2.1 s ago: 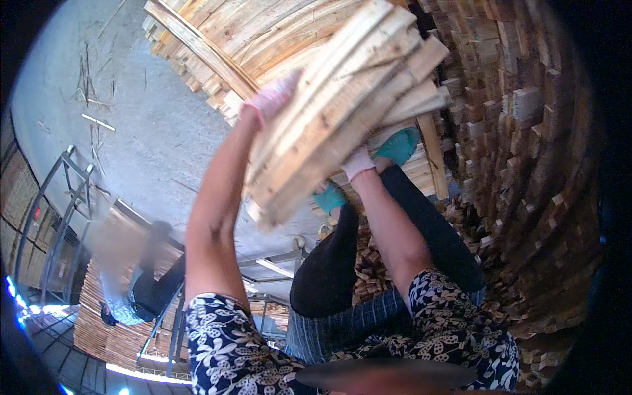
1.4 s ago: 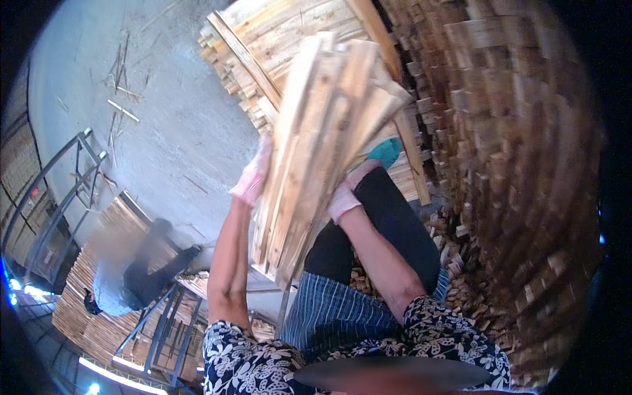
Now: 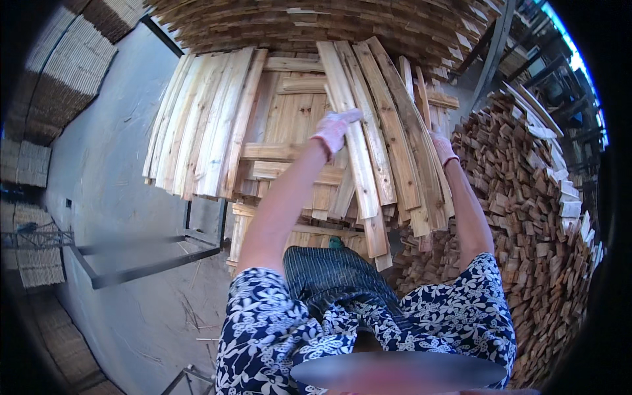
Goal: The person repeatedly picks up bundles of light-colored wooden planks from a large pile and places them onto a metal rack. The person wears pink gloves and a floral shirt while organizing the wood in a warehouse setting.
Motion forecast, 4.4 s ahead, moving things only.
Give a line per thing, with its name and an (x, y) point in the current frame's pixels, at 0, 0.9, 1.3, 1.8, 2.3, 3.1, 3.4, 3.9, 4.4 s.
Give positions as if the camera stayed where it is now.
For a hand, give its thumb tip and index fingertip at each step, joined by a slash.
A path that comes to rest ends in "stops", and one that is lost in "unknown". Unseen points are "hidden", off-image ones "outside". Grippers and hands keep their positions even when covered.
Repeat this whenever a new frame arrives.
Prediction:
bundle of light wooden planks: (390, 138) (396, 125) (396, 125) (396, 125) (396, 125) (396, 125) (396, 125) (399, 147) (390, 145)
pale yellow wooden plank: hidden (250, 117) (246, 129) (245, 121) stops
tan wooden plank: hidden (227, 113) (227, 113) (257, 115) (264, 120) stops
pair of pale wooden planks: hidden (311, 110) (322, 140) (321, 124) (316, 120) (277, 116) stops
light knotted wooden plank: hidden (376, 115) (376, 115) (376, 115) (376, 115) (376, 115) (376, 115) (373, 127) (350, 132)
light brown wooden plank: hidden hidden hidden hidden hidden hidden hidden (417, 144) (438, 157)
left hand: (360, 113)/(360, 113) (262, 124)/(255, 100) (258, 126)/(251, 103) (291, 125)/(282, 98) (286, 130)/(284, 111) (162, 127)/(161, 133) (234, 104)/(229, 87) (383, 117)/(370, 118) (365, 124)/(342, 97)
right hand: (422, 128)/(423, 124) (314, 104)/(345, 94) (313, 107)/(341, 90) (317, 110)/(339, 90) (313, 109)/(333, 91) (275, 105)/(297, 89) (357, 100)/(376, 81) (415, 148)/(427, 144) (432, 163)/(444, 150)

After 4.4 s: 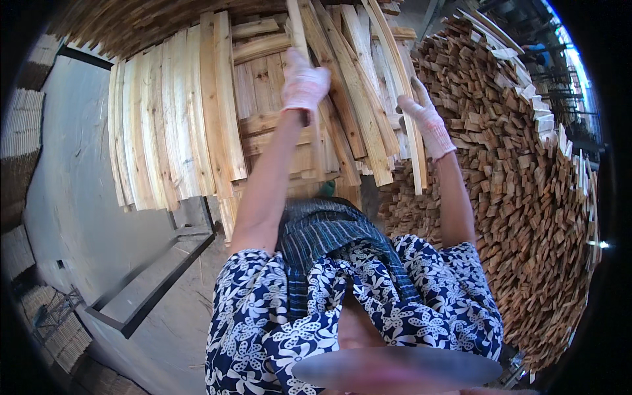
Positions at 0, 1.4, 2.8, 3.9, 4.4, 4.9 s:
light knotted wooden plank: (306, 84) (252, 100) (233, 93) hidden hidden hidden
light brown wooden plank: (405, 89) (257, 93) (256, 84) stops
thin pale wooden slats: hidden hidden (376, 85) (201, 119) (206, 115) (210, 111)
beige knotted wooden plank: hidden hidden (400, 103) (338, 59) (370, 78) (287, 84)
left hand: (320, 72)/(288, 52) (258, 86)/(244, 70) (399, 80)/(365, 66) (216, 115)/(193, 105) (221, 118)/(202, 103) (228, 112)/(209, 90)
right hand: (400, 96)/(409, 80) (268, 107)/(282, 86) (388, 92)/(406, 88) (337, 97)/(346, 63) (365, 100)/(374, 68) (285, 99)/(286, 77)

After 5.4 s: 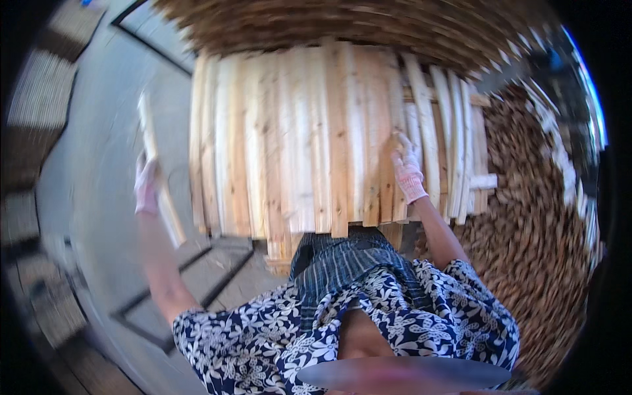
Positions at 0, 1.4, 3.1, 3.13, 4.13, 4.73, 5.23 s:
thin pale wooden slats: (158, 173) (249, 144) (258, 148) (260, 147) (270, 234) (265, 253) (245, 239)
beige knotted wooden plank: (395, 133) (350, 126) hidden hidden hidden hidden hidden
narrow cream wooden plank: (425, 123) (386, 138) (317, 131) (317, 131) hidden hidden hidden
narrow pale wooden slats: (462, 143) (448, 138) (357, 132) (348, 133) (264, 133) (231, 71) (233, 73)
left hand: (154, 157)/(150, 148) (401, 152)/(397, 124) (264, 144)/(248, 128) (264, 141)/(247, 125) (274, 220)/(270, 215) (279, 244)/(292, 236) (257, 227)/(264, 218)
right hand: (396, 153)/(403, 132) (441, 141)/(456, 126) (345, 125)/(356, 102) (334, 127)/(346, 102) (294, 136)/(273, 123) (245, 76)/(227, 69) (247, 78)/(229, 71)

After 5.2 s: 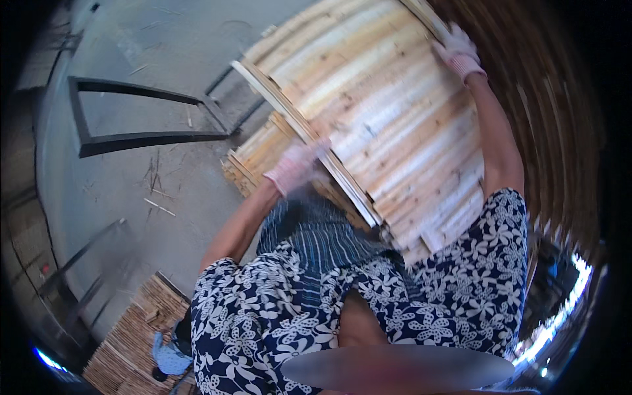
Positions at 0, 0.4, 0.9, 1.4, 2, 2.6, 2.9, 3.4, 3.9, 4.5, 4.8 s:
thin pale wooden slats: (311, 143) (312, 160) (291, 173) (287, 150) (327, 73) (377, 125) stops
narrow pale wooden slats: (434, 25) (438, 41) stops
left hand: (325, 143)/(329, 139) (321, 158)/(329, 160) (298, 165)/(306, 164) (290, 150)/(301, 150) (349, 99)/(357, 77) (348, 124)/(375, 101) (411, 209)/(433, 196) (466, 340)/(472, 346) outside outside outside
right hand: (435, 40)/(432, 19) (442, 150)/(456, 137) (444, 158)/(462, 152) (415, 183)/(410, 165) (384, 153)/(390, 120) (385, 168)/(383, 145) (435, 230)/(452, 221) outside unknown

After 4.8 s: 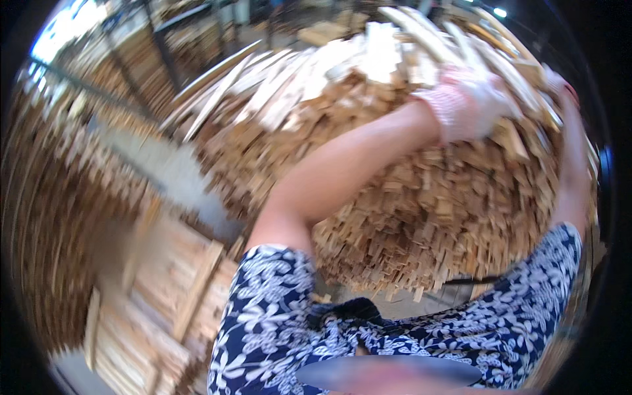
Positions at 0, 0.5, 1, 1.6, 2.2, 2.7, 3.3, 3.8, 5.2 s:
loose bundle of mixed wooden planks: (484, 64) (496, 75) (497, 87) (502, 99) (497, 87) (520, 187) (434, 243) (330, 316) outside
orange bark-edged slat: hidden hidden hidden hidden hidden hidden (455, 244) (325, 313) outside
left hand: (481, 110)/(496, 104) (474, 121)/(491, 119) (476, 119)/(492, 119) (478, 116)/(472, 106) (478, 82)/(486, 87) (515, 157)/(510, 163) (439, 217)/(431, 206) (324, 304)/(320, 256) (168, 391)/(147, 389)
right hand: (539, 90)/(539, 85) (517, 73)/(523, 64) (507, 74)/(517, 69) (504, 88)/(508, 77) (485, 70)/(486, 63) (532, 185)/(547, 162) (474, 212)/(450, 197) (370, 288)/(368, 263) (194, 307)/(194, 274)

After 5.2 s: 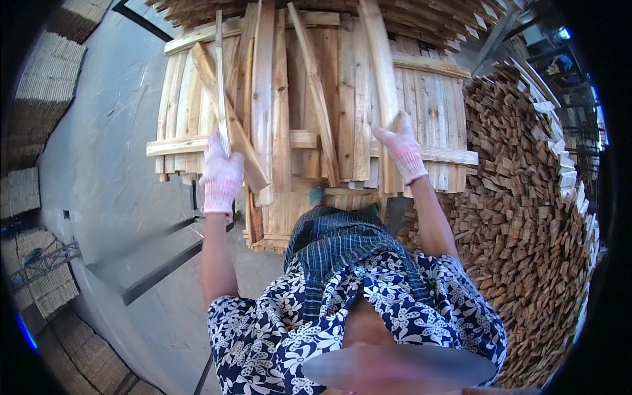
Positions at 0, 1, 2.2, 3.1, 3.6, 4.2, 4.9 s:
loose bundle of mixed wooden planks: (276, 104) (276, 104) (276, 104) (276, 104) (310, 77) (377, 80) (375, 99)
broad pale wooden plank: (385, 89) (394, 112) (413, 106) (413, 106) (413, 106) (413, 106) hidden
brownish wooden plank: (316, 94) (316, 94) (293, 104) (393, 116) (429, 102) (429, 102) hidden
orange bark-edged slat: (249, 143) (249, 143) (190, 128) (220, 116) (257, 73) (303, 70) (373, 112)
left hand: (236, 153)/(213, 130) (389, 179)/(370, 138) (223, 199)/(188, 177) (238, 188)/(213, 175) (278, 150)/(247, 120) (324, 169)/(289, 137) (370, 120)/(363, 95)
right hand: (373, 128)/(397, 112) (387, 93)/(391, 82) (289, 95)/(306, 64) (396, 99)/(403, 81) (274, 86)/(283, 70) (301, 93)/(310, 69) (374, 121)/(393, 100)

